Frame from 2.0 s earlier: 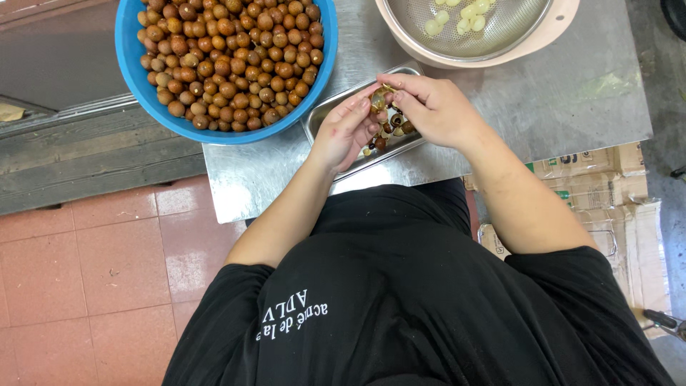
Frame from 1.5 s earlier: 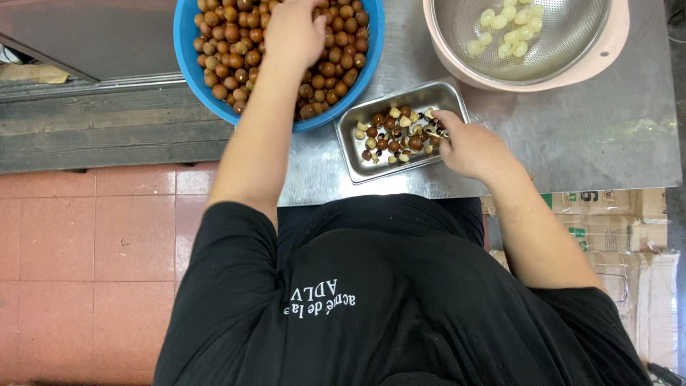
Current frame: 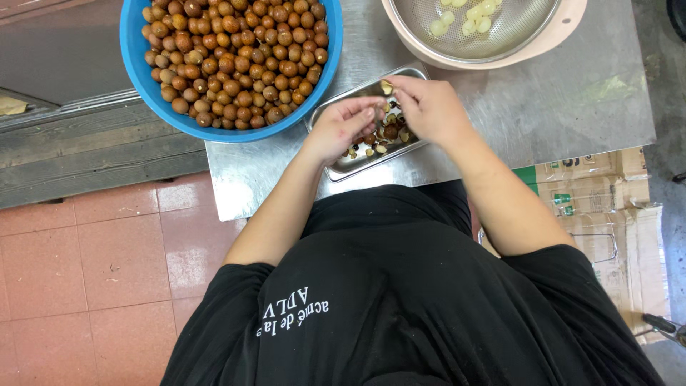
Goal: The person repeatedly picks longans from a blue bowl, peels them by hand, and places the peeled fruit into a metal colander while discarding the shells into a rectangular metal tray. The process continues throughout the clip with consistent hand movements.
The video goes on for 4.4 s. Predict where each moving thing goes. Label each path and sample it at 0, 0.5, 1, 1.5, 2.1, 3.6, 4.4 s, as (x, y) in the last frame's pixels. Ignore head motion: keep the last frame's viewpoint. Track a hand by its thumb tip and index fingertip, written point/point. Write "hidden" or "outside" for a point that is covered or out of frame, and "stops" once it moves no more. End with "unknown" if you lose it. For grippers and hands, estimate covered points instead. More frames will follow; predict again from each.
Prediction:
slim gold metal spoon: (442, 120) (382, 109) (382, 105) (421, 130) (383, 116) (384, 96) hidden
longan fruit: (378, 110) (369, 97) (372, 98) (374, 110) (371, 109) (372, 100) hidden
left hand: (371, 111)/(381, 100) (365, 108)/(368, 85) (370, 109)/(371, 86) (367, 107)/(377, 97) (367, 103)/(370, 109) (372, 99)/(376, 92) (379, 114)/(378, 97)
right hand: (395, 92)/(385, 76) (389, 117)/(386, 117) (389, 110)/(386, 108) (381, 123)/(391, 119) (379, 118)/(384, 115) (378, 103)/(383, 99) (397, 117)/(382, 92)

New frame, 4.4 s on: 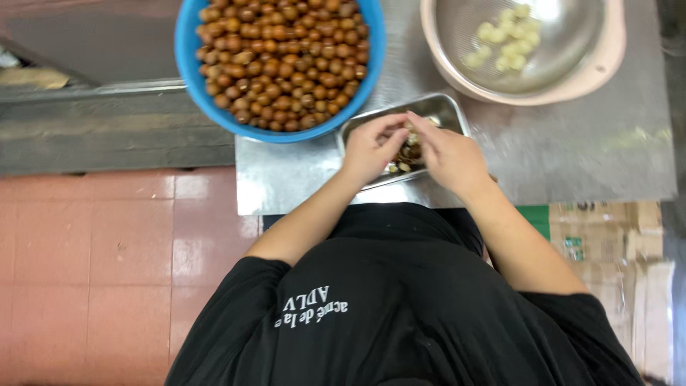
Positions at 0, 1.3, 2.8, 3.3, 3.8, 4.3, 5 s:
slim gold metal spoon: hidden (455, 137) hidden (408, 124) (403, 120) (444, 149) (444, 159)
longan fruit: hidden (380, 90) (401, 127) (398, 113) (393, 113) (394, 121) (390, 132)
left hand: (404, 133)/(405, 118) (370, 94)/(380, 74) (392, 130)/(405, 123) (392, 121)/(401, 100) (391, 124)/(397, 101) (394, 127)/(400, 114) (391, 106)/(386, 147)
right hand: (421, 139)/(411, 113) (414, 125)/(402, 94) (415, 123)/(405, 112) (414, 133)/(410, 131) (409, 128)/(405, 126) (406, 135)/(414, 131) (400, 143)/(412, 141)

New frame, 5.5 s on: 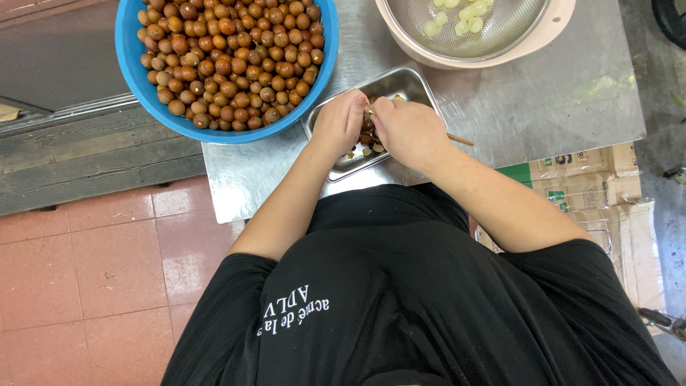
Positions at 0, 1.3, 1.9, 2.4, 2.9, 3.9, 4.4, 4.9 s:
slim gold metal spoon: (418, 124) (375, 113) hidden hidden (451, 56) (387, 100) (483, 125) (467, 123)
longan fruit: (364, 110) (361, 113) (388, 111) (388, 82) hidden hidden hidden hidden
longan fruit: hidden hidden hidden hidden hidden (359, 87) (367, 96) (367, 102)
left hand: (361, 97)/(364, 106) (361, 97)/(360, 128) (346, 90)/(354, 127) (361, 87)/(370, 128) outside (352, 89)/(365, 69) (357, 96)/(371, 86) (360, 97)/(372, 98)
right hand: (373, 119)/(383, 115) (376, 118)/(373, 131) (389, 119)/(379, 92) (406, 89)/(397, 67) (456, 66)/(447, 75) (392, 108)/(379, 76) (391, 114)/(373, 82) (390, 117)/(370, 91)

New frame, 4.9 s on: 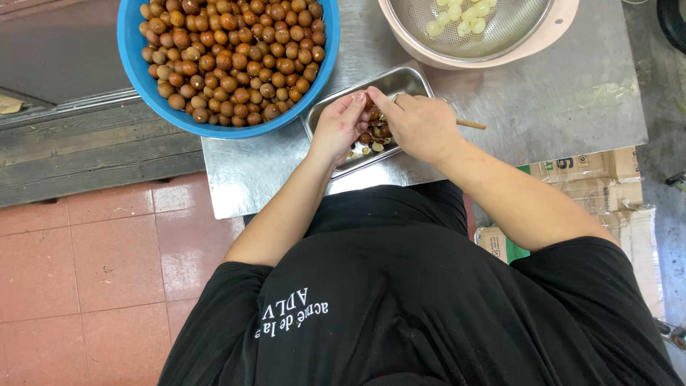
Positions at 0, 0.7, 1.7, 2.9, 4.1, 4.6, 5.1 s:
slim gold metal spoon: (467, 123) hidden (383, 115) (375, 113) (370, 115) (376, 122) (382, 129)
longan fruit: (368, 101) (373, 99) (365, 107) (364, 111) (363, 113) (364, 116) (364, 120)
left hand: (361, 95)/(373, 97) (365, 97)/(368, 90) (362, 111)/(376, 98) (361, 113)/(375, 107) (364, 103)/(370, 107) (365, 121)/(378, 107) (364, 123)/(381, 112)
right hand: (390, 116)/(370, 89) (383, 103)/(374, 91) (388, 124)/(388, 113) (378, 119)/(384, 115) (372, 118)/(380, 116) (372, 123)/(375, 137) (375, 122)/(374, 137)

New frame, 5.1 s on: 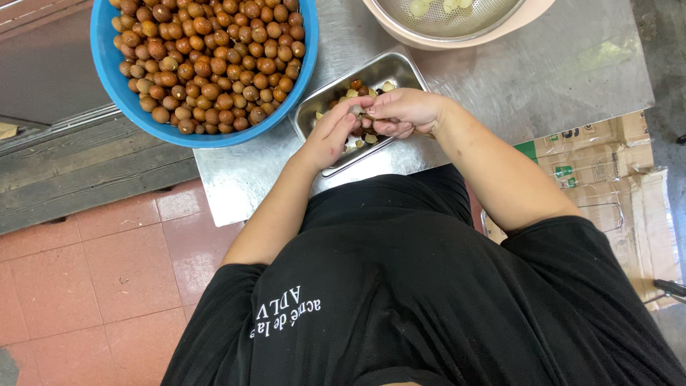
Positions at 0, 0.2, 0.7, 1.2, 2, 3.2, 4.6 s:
slim gold metal spoon: (375, 119) (368, 117) (366, 120) (391, 114) (399, 88) hidden (445, 103)
left hand: (356, 115)/(373, 101) (357, 118)/(360, 94) (348, 127)/(363, 115) (346, 119)/(351, 124) (355, 100)/(361, 107) (183, 17)/(170, 5) (218, 12)/outside
right hand: (367, 112)/(368, 128) (368, 113)/(369, 129) (367, 116)/(367, 132) (359, 121)/(356, 109) (388, 86)/(389, 83) outside (437, 76)/(431, 93)

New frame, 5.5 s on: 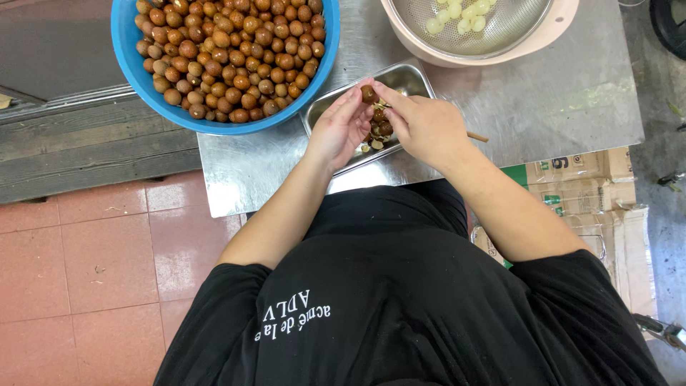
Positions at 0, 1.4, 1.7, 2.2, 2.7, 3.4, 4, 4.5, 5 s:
slim gold metal spoon: (429, 120) (379, 113) (373, 107) (372, 107) (412, 129) (411, 121) (363, 108) (370, 103) (377, 98)
longan fruit: (369, 93) (361, 105) (363, 103) (362, 104) (361, 106) (362, 105) (355, 105) (360, 105) (365, 104)
left hand: (355, 93)/(369, 81) (357, 109)/(359, 90) (360, 109)/(359, 89) (361, 112)/(359, 91) (358, 103)/(367, 109) (359, 102)/(362, 105) (348, 76)/(364, 108) (365, 112)/(366, 112) (360, 106)/(364, 97)
right hand: (389, 115)/(376, 85) (384, 124)/(391, 112) (377, 115)/(379, 115) (375, 113)/(377, 113) (370, 121)/(380, 115) (370, 112)/(380, 107) (364, 107)/(362, 121) (372, 108)/(373, 106) (370, 101)/(377, 98)

